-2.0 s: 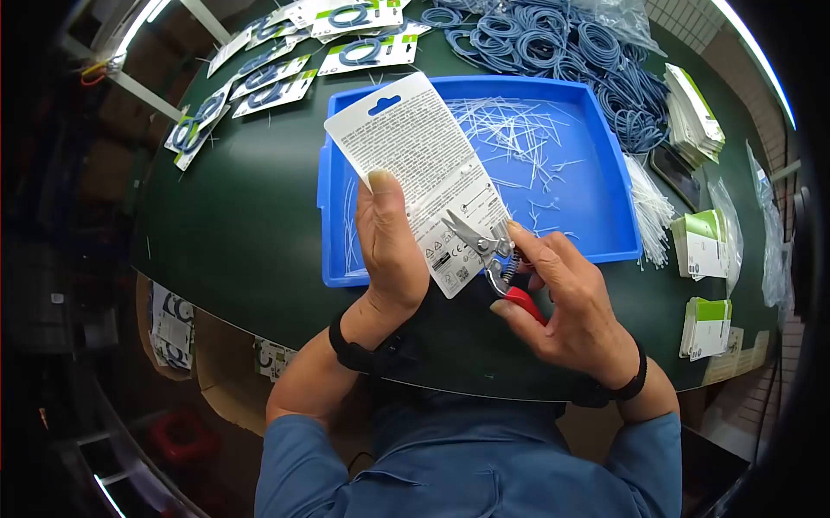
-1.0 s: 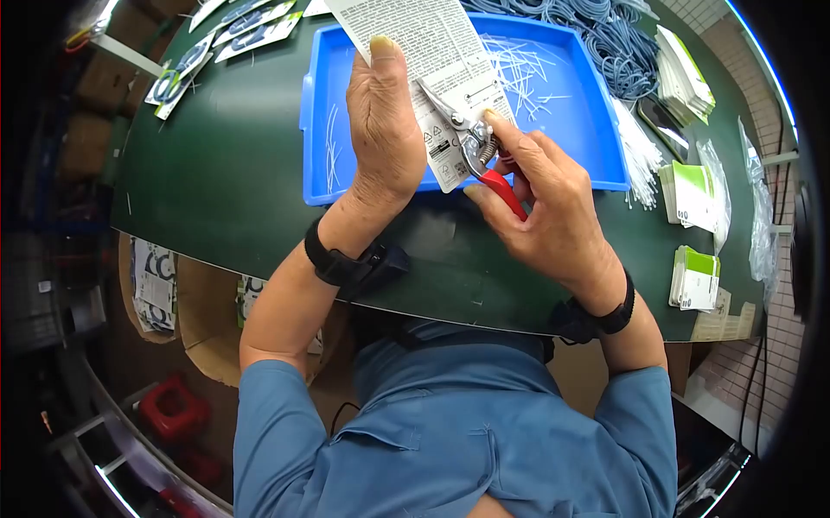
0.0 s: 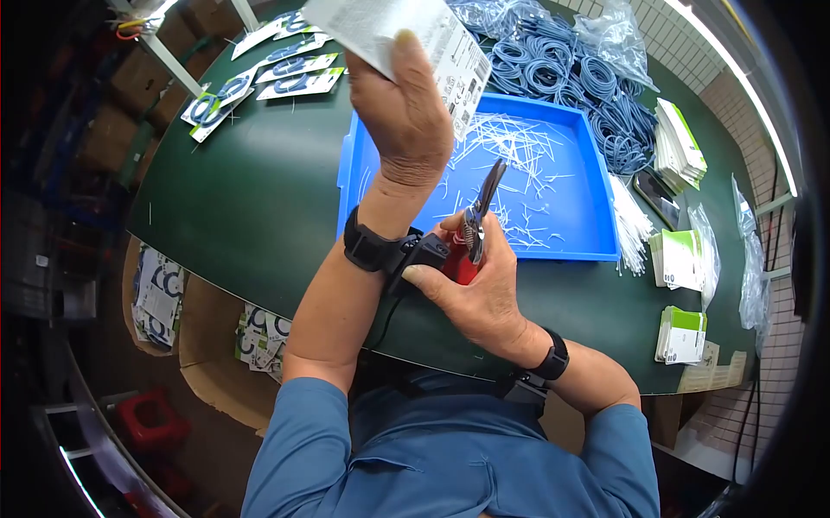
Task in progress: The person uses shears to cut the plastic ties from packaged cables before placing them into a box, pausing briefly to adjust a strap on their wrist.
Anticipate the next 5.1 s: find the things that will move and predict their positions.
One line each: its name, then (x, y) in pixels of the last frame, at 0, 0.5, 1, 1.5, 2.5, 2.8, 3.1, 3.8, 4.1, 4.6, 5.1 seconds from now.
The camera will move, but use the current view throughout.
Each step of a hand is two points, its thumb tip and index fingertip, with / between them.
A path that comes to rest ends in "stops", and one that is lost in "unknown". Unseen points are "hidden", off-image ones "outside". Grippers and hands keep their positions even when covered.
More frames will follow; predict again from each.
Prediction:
red-handled shears: (473, 231) (464, 235) (500, 221) (561, 210) (487, 250) (483, 248) (477, 254) (482, 249) (486, 249) (504, 247) (526, 227)
carded USB-C cable package: (415, 45) (423, 53) (429, 60) (463, 92) (374, 155) (380, 157) (381, 162) (387, 177) (409, 186) (456, 219) (399, 164)
left hand: (405, 33)/(399, 18) (506, 79)/(496, 50) (432, 47)/(423, 37) (445, 90)/(450, 79) (392, 80)/(412, 140) (388, 80)/(412, 147) (389, 82)/(412, 146) (388, 81)/(420, 167) (411, 104)/(440, 181) (459, 122)/(460, 194) (402, 90)/(434, 156)
right hand: (408, 274)/(444, 230) (401, 272)/(433, 235) (459, 257)/(468, 213) (539, 238)/(547, 176) (491, 294)/(500, 221) (493, 292)/(501, 220) (487, 299)/(493, 227) (501, 282)/(501, 220) (507, 286)/(503, 219) (542, 271)/(523, 225) (508, 258)/(519, 216)

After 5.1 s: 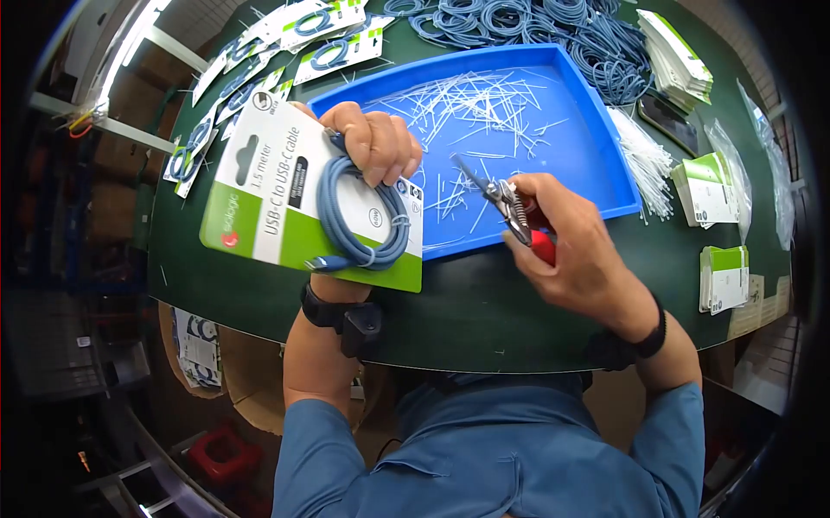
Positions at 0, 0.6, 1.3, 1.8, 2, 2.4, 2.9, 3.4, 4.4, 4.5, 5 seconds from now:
red-handled shears: (510, 207) (458, 250) (512, 171) (506, 172) (511, 173) (528, 165) (520, 160) (509, 191) (510, 188) (509, 190) (496, 217)
carded USB-C cable package: (318, 194) (325, 194) (232, 244) hidden hidden hidden hidden hidden hidden hidden hidden
carded USB-C cable package: (253, 113) (253, 113) (253, 113) (253, 113) (253, 113) (259, 108) (214, 138) (363, 110) (410, 148) (411, 151) (384, 147)
left hand: (293, 110)/(356, 169) (323, 156)/(352, 158) (174, 218)/(218, 229) (159, 330)/(186, 331) (208, 188)/(208, 196) (254, 119)/(249, 104) (214, 150)/(213, 133) (329, 115)/(343, 81) (392, 163)/(404, 126) (393, 161)/(404, 126) (357, 139)/(374, 118)
right hand: (498, 248)/(497, 198) (407, 242)/(419, 213) (506, 196)/(509, 159) (497, 203)/(502, 159) (499, 204)/(503, 158) (504, 201)/(501, 138) (504, 201)/(493, 137) (521, 242)/(525, 141) (521, 230)/(525, 149) (519, 230)/(523, 152) (514, 254)/(503, 177)

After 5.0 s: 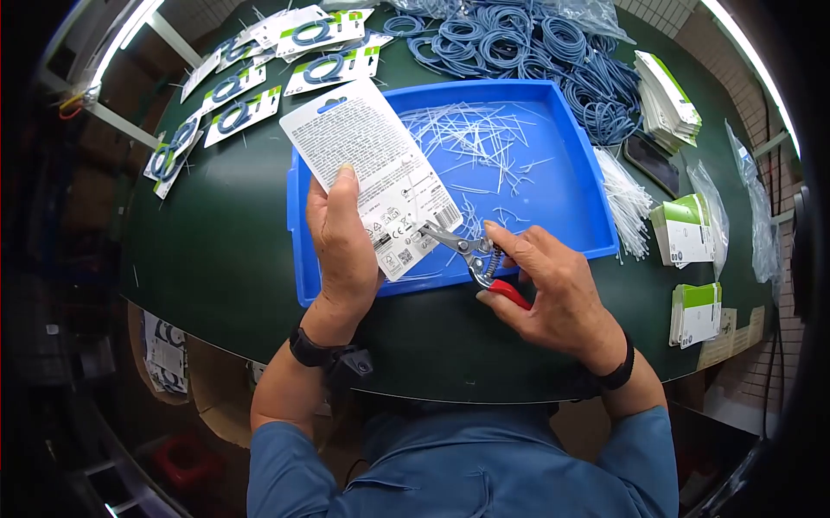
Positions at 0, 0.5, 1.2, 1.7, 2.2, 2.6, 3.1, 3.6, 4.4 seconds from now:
red-handled shears: (477, 256) (475, 257) (472, 257) (467, 256) (534, 215) (428, 291) (419, 287) (420, 289) (432, 271)
carded USB-C cable package: (373, 179) (384, 182) (433, 189) (426, 186) (389, 130) (251, 238) (271, 247) (282, 247) (280, 244)
left hand: (347, 168)/(366, 146) (348, 176)/(364, 152) (387, 196)/(415, 162) (393, 196)/(408, 155) (345, 145)/(362, 127) (256, 150)/(291, 214) (249, 155)/(289, 225) (257, 155)/(291, 225) (272, 155)/(304, 225)
right hand: (492, 293)/(489, 219) (491, 297)/(485, 227) (485, 299)/(487, 219) (480, 293)/(480, 225) (521, 264)/(537, 176) (465, 325)/(438, 249) (450, 324)/(428, 256) (458, 327)/(425, 256) (471, 302)/(436, 245)

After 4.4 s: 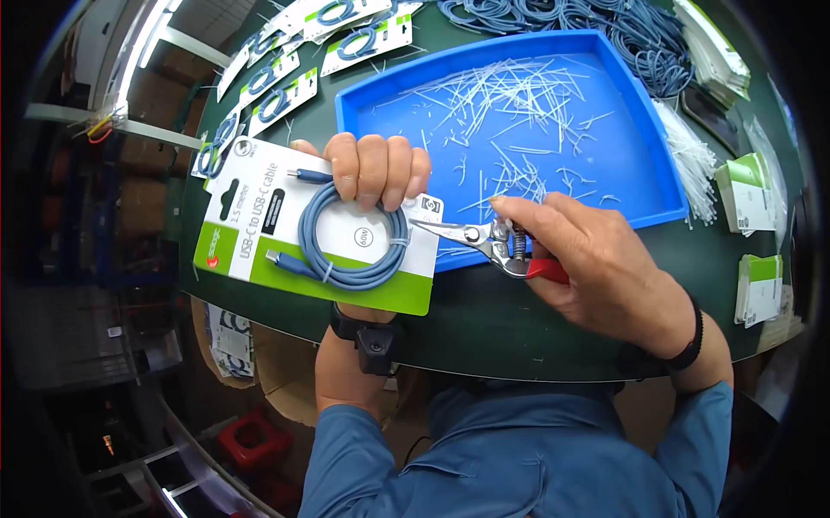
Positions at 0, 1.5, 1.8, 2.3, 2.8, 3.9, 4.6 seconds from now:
red-handled shears: (495, 242) (549, 168) (547, 164) (557, 164) (568, 152) hidden (551, 216)
carded USB-C cable package: (319, 227) (260, 377) hidden hidden hidden hidden hidden
carded USB-C cable package: (283, 102) (283, 102) (283, 102) (283, 99) (253, 88) (470, 152) (445, 155)
left hand: (307, 134)/(349, 202) (206, 353)/(256, 358) (206, 345)/(226, 339) (279, 114)/(268, 97) (248, 111)/(240, 100) (451, 166)/(459, 129) (421, 153)/(436, 126)
right hand: (538, 275)/(497, 212) (548, 195)/(557, 155) (541, 196)/(550, 152) (544, 202)/(535, 132) (549, 196)/(542, 128) unknown

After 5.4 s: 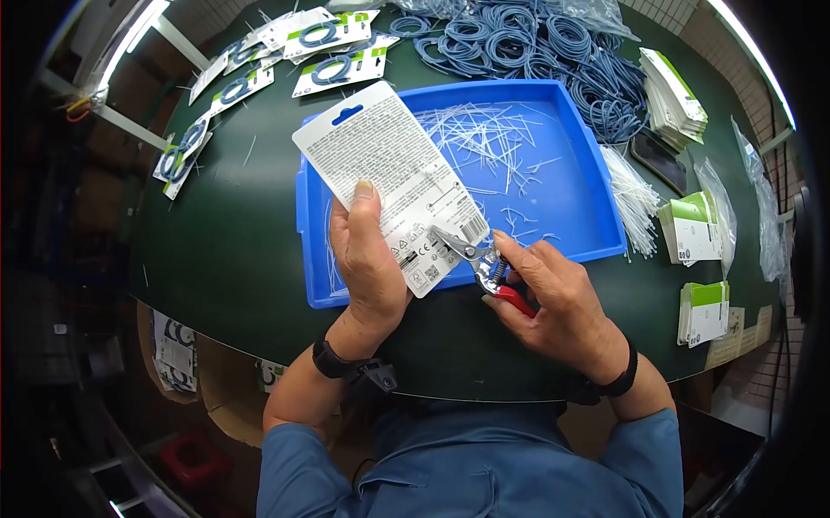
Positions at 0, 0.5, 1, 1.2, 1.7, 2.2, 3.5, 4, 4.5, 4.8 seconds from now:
red-handled shears: (484, 263) (474, 262) (472, 261) (493, 250) (549, 221) (540, 227) (560, 214) (308, 415) (310, 392) (335, 398)
carded USB-C cable package: (392, 186) (423, 194) (423, 194) (418, 184) (426, 176) (381, 174) (426, 177) (438, 100) (477, 150) (505, 169)
left hand: (364, 184)/(382, 162) (392, 202)/(416, 170) (395, 204)/(419, 170) (380, 189)/(411, 159) (370, 166)/(403, 136) (323, 124)/(352, 120) (409, 135)/(355, 141) (447, 50)/(399, 70) (502, 108)/(441, 110) (526, 127)/(461, 129)
right hand: (498, 302)/(494, 231) (485, 308)/(491, 229) (484, 304)/(485, 235) (499, 295)/(506, 219) (534, 258)/(558, 181) (526, 263)/(542, 194) (535, 245)/(549, 186) (333, 387)/(286, 388) (347, 361)/(285, 371) (374, 362)/(309, 383)

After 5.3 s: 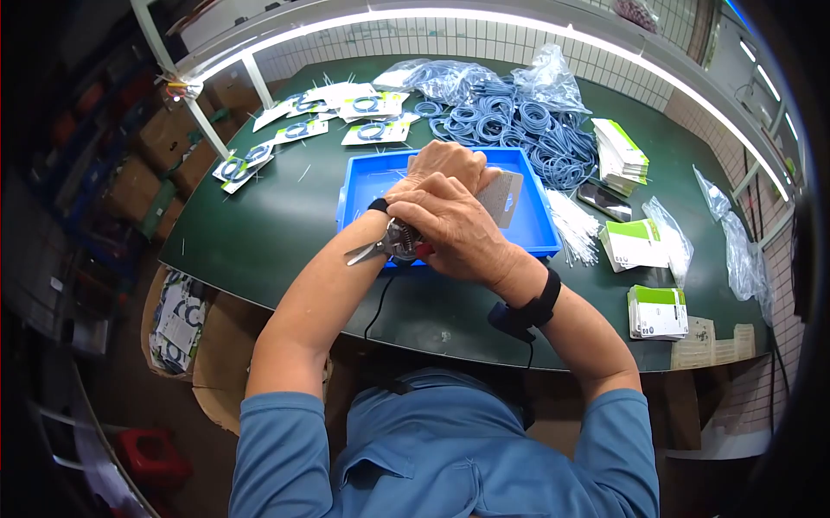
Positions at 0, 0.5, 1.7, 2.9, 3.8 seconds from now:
red-handled shears: (397, 242) (454, 230) (463, 172) (430, 184) (417, 197)
carded USB-C cable package: (490, 196) (481, 140) (508, 110) (379, 97) (387, 85)
left hand: (495, 175)/(465, 177) (484, 123)/(456, 125) (506, 86)/(501, 102) (329, 83)/(345, 77) (360, 77)/(377, 88)
right hand: (419, 243)/(392, 213) (439, 246)/(440, 203) (478, 172)/(476, 151) (397, 209)/(408, 186) (382, 217)/(397, 196)

